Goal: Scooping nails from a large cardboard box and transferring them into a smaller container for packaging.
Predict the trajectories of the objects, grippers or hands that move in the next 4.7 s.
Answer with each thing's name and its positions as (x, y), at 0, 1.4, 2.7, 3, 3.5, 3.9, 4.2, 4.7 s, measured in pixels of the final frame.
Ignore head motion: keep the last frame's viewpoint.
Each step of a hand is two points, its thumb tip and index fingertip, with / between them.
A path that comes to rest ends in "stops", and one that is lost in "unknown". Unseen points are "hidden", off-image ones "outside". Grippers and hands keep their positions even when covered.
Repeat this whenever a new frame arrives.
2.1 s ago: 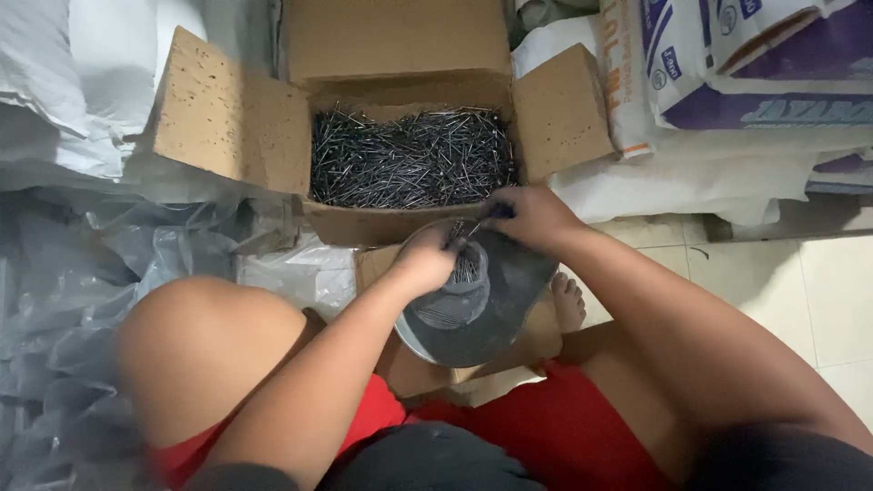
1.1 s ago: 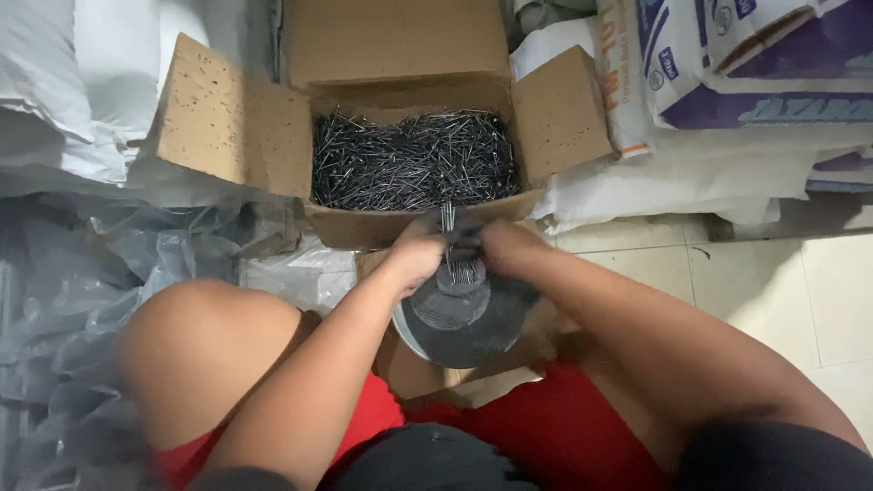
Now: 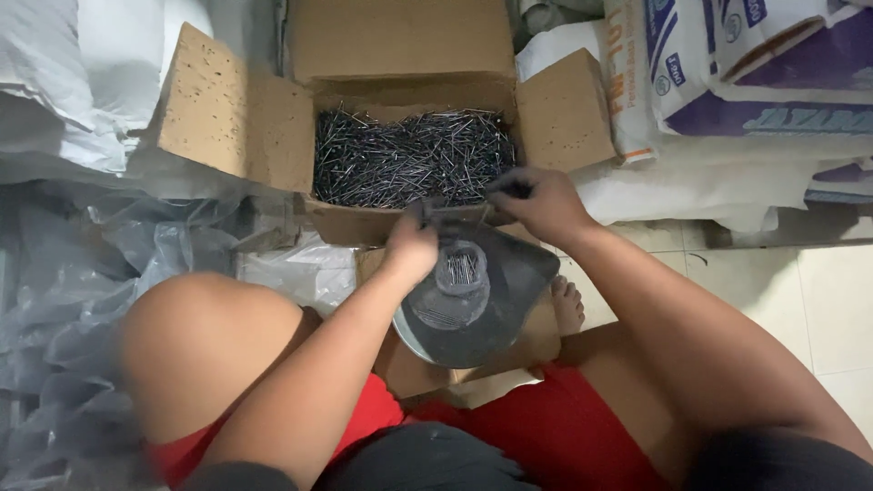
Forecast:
handful of steel nails: (439, 218) (460, 229) (445, 221) (459, 220) (443, 215) (431, 211) (433, 213) (456, 233)
left hand: (444, 222)/(434, 217) (459, 250)/(466, 205) (430, 211)/(453, 210) (454, 242)/(457, 201) (452, 225)/(443, 228) (440, 207)/(437, 207) (447, 215)/(448, 207) (462, 234)/(453, 234)
right hand: (495, 202)/(489, 191) (476, 218)/(473, 209) (480, 246)/(484, 242) (493, 201)/(490, 191) (485, 205)/(479, 196) (470, 249)/(467, 246) (470, 255)/(471, 253) (462, 248)/(465, 228)

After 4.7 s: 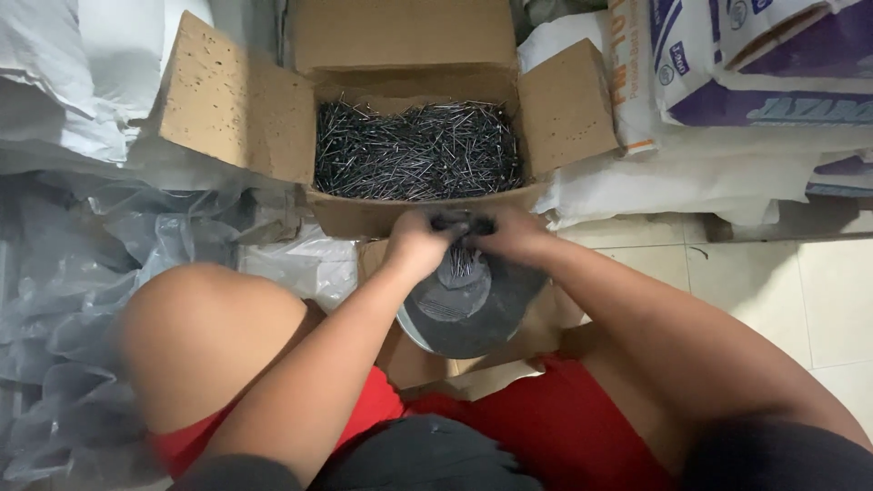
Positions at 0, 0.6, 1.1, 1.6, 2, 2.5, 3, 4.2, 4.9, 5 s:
handful of steel nails: (458, 229) (458, 244) (471, 251) (466, 254) hidden hidden hidden hidden hidden hidden
left hand: (465, 231)/(455, 231) (463, 230)/(449, 215) (474, 242)/(477, 258) (467, 242)/(466, 262) (479, 258)/(487, 282) (469, 244)/(481, 259) (474, 248)/(466, 288) (452, 265)/(435, 258) (441, 258)/(426, 256) (441, 249)/(424, 248)
right hand: (465, 244)/(467, 224) (470, 258)/(473, 239) (521, 265)/(482, 246) (511, 286)/(475, 267) (542, 300)/(489, 280) (527, 288)/(486, 265) (524, 298)/(485, 277) (479, 260)/(485, 264) (470, 278)/(471, 258) (480, 274)/(478, 255)

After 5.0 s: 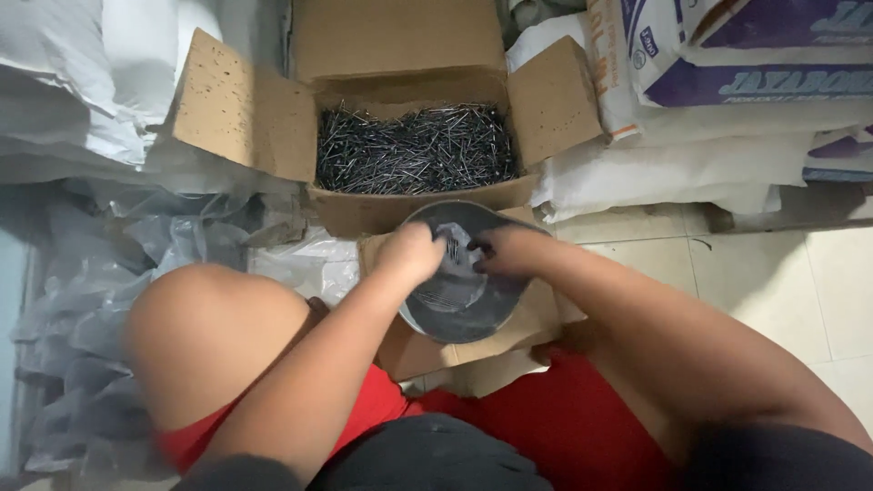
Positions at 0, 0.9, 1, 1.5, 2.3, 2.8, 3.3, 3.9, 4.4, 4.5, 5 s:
small clear plastic bag of nails: (457, 254) (460, 234) (456, 236) (460, 241) (467, 248) (477, 258) (463, 261) (468, 259) (469, 271) (469, 272) (472, 288)
left hand: (440, 241)/(425, 244) (461, 227)/(436, 216) (455, 232)/(429, 222) (439, 241)/(441, 249) (435, 248)/(438, 247) (455, 239)/(452, 242) (445, 260)/(440, 259) (444, 254)/(437, 237) (449, 245)/(437, 242) (449, 247)/(437, 245) (407, 144)/(384, 125)
right hand: (480, 266)/(478, 249) (479, 236)/(484, 229) (476, 238)/(479, 232) (467, 227)/(480, 213) (491, 243)/(491, 244) (482, 238)/(469, 243) (482, 250)/(488, 239) (488, 239)/(503, 225) (481, 289)/(473, 259) (483, 288)/(472, 267) (496, 247)/(502, 212)

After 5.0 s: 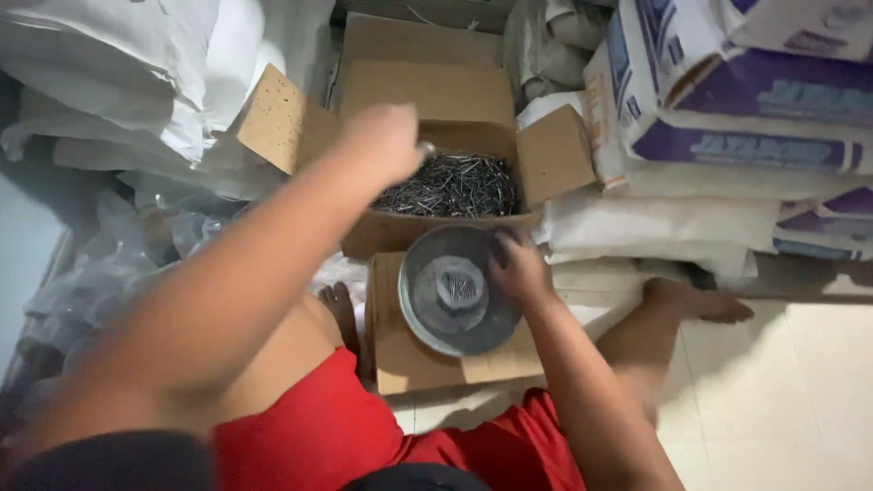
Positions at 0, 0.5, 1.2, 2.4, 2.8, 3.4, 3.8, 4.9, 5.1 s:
handful of steel nails: hidden hidden (437, 205) (497, 174) (490, 126) (442, 121) stops
left hand: (419, 156)/(403, 142) (368, 189)/(366, 187) (383, 171)/(384, 185) (433, 166)/(419, 173) (425, 92)/(437, 120) (420, 79)/(448, 112) (426, 76)/(441, 113) (447, 100)/(439, 104) (435, 97)/(434, 100)
right hand: (486, 261)/(493, 233) (455, 228)/(470, 208) (454, 236)/(460, 221) (494, 175)/(497, 166) (491, 120)/(483, 112) (449, 123)/(447, 118) (449, 124)/(456, 111) (446, 134)/(450, 111) (457, 131)/(452, 108)

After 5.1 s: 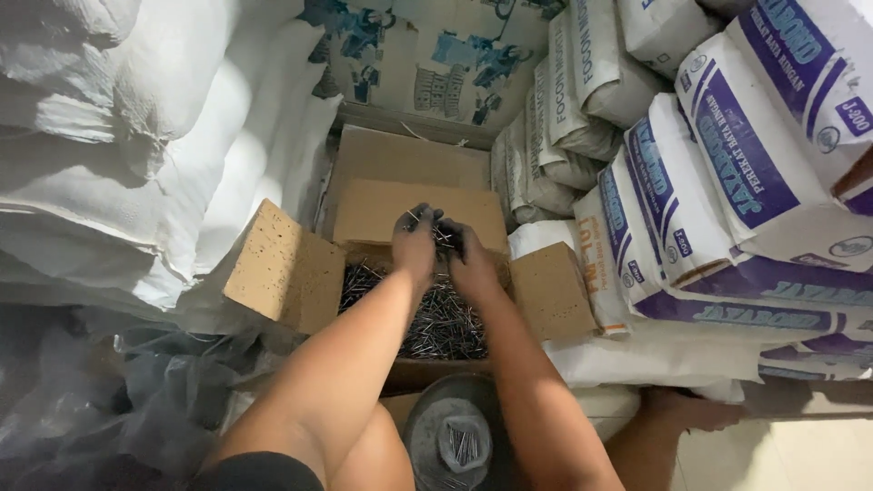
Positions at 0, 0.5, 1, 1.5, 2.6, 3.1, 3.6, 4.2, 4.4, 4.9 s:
handful of steel nails: (441, 236) (428, 236) (429, 242) (447, 247) (452, 253) (434, 259) (425, 285) (428, 282) (431, 283) (435, 285)
left hand: (427, 209)/(425, 208) (420, 204)/(419, 209) (408, 205)/(421, 215) (435, 204)/(449, 229) (447, 215)/(454, 211) (414, 192)/(451, 230) (414, 222)/(443, 265) (414, 209)/(439, 256) (411, 219)/(431, 268) (421, 220)/(438, 261)
right hand: (450, 250)/(446, 223) (442, 267)/(433, 253) (442, 266)/(439, 257) (455, 256)/(452, 262) (480, 243)/(462, 246) (416, 296)/(467, 234) (410, 314)/(429, 260) (405, 312)/(431, 253) (406, 312)/(426, 257) (410, 305)/(439, 250)

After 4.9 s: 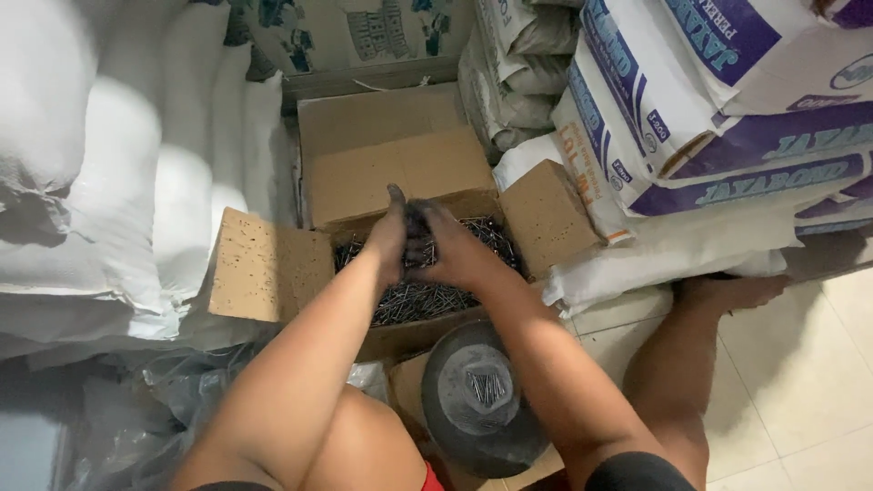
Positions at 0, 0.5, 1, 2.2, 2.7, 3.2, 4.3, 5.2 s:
handful of steel nails: (419, 245) (403, 235) (393, 231) (354, 226) stops
left hand: (386, 184)/(417, 221) (393, 186)/(397, 191) (393, 192)/(392, 193) (349, 179)/(348, 203) (355, 180)/(351, 201) stops
right hand: (397, 273)/(415, 209) (404, 251)/(408, 232) (392, 253)/(393, 252) (474, 273)/(475, 249) (468, 266)/(471, 258) (465, 263)/(469, 258) (453, 255)/(458, 255) (448, 256)/(456, 257)

